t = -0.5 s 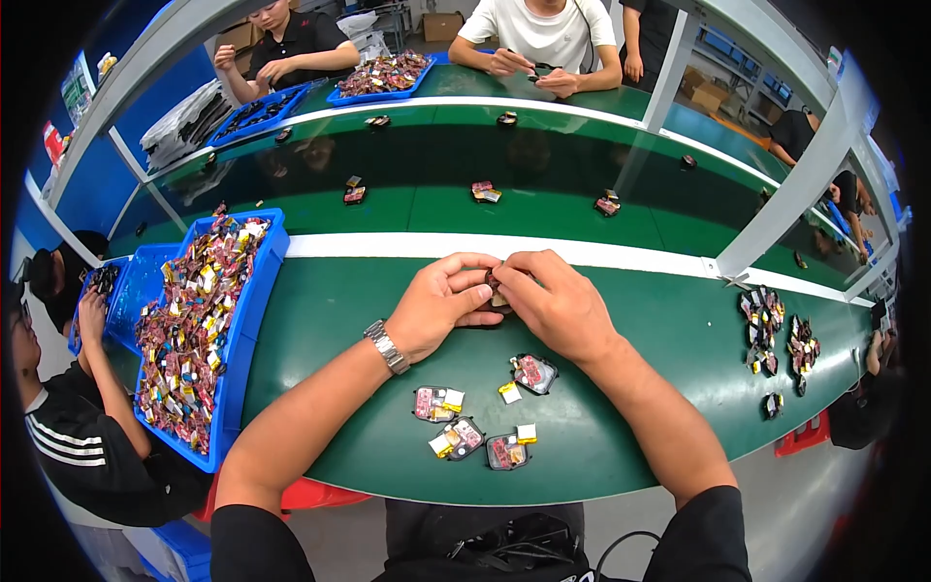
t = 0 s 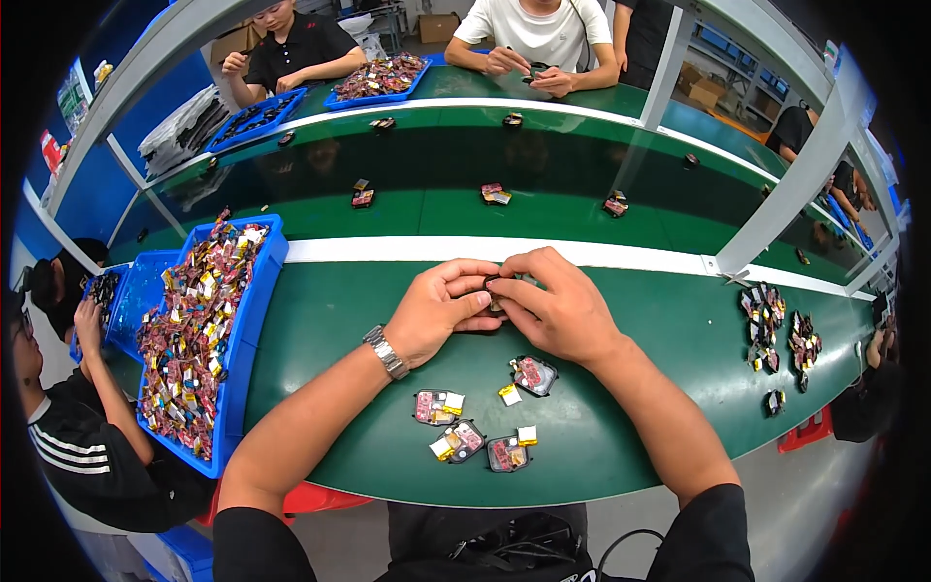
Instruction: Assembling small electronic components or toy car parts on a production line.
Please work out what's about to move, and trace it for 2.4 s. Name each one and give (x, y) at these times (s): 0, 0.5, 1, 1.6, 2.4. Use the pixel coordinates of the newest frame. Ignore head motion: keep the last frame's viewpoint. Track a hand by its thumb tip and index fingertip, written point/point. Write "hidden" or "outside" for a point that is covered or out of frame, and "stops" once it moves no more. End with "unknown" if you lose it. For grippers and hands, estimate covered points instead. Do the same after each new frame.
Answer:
right hand: (510, 300)/(506, 286) (514, 297)/(509, 284) (515, 310)/(503, 297) (515, 313)/(509, 299) (510, 313)/(507, 305)

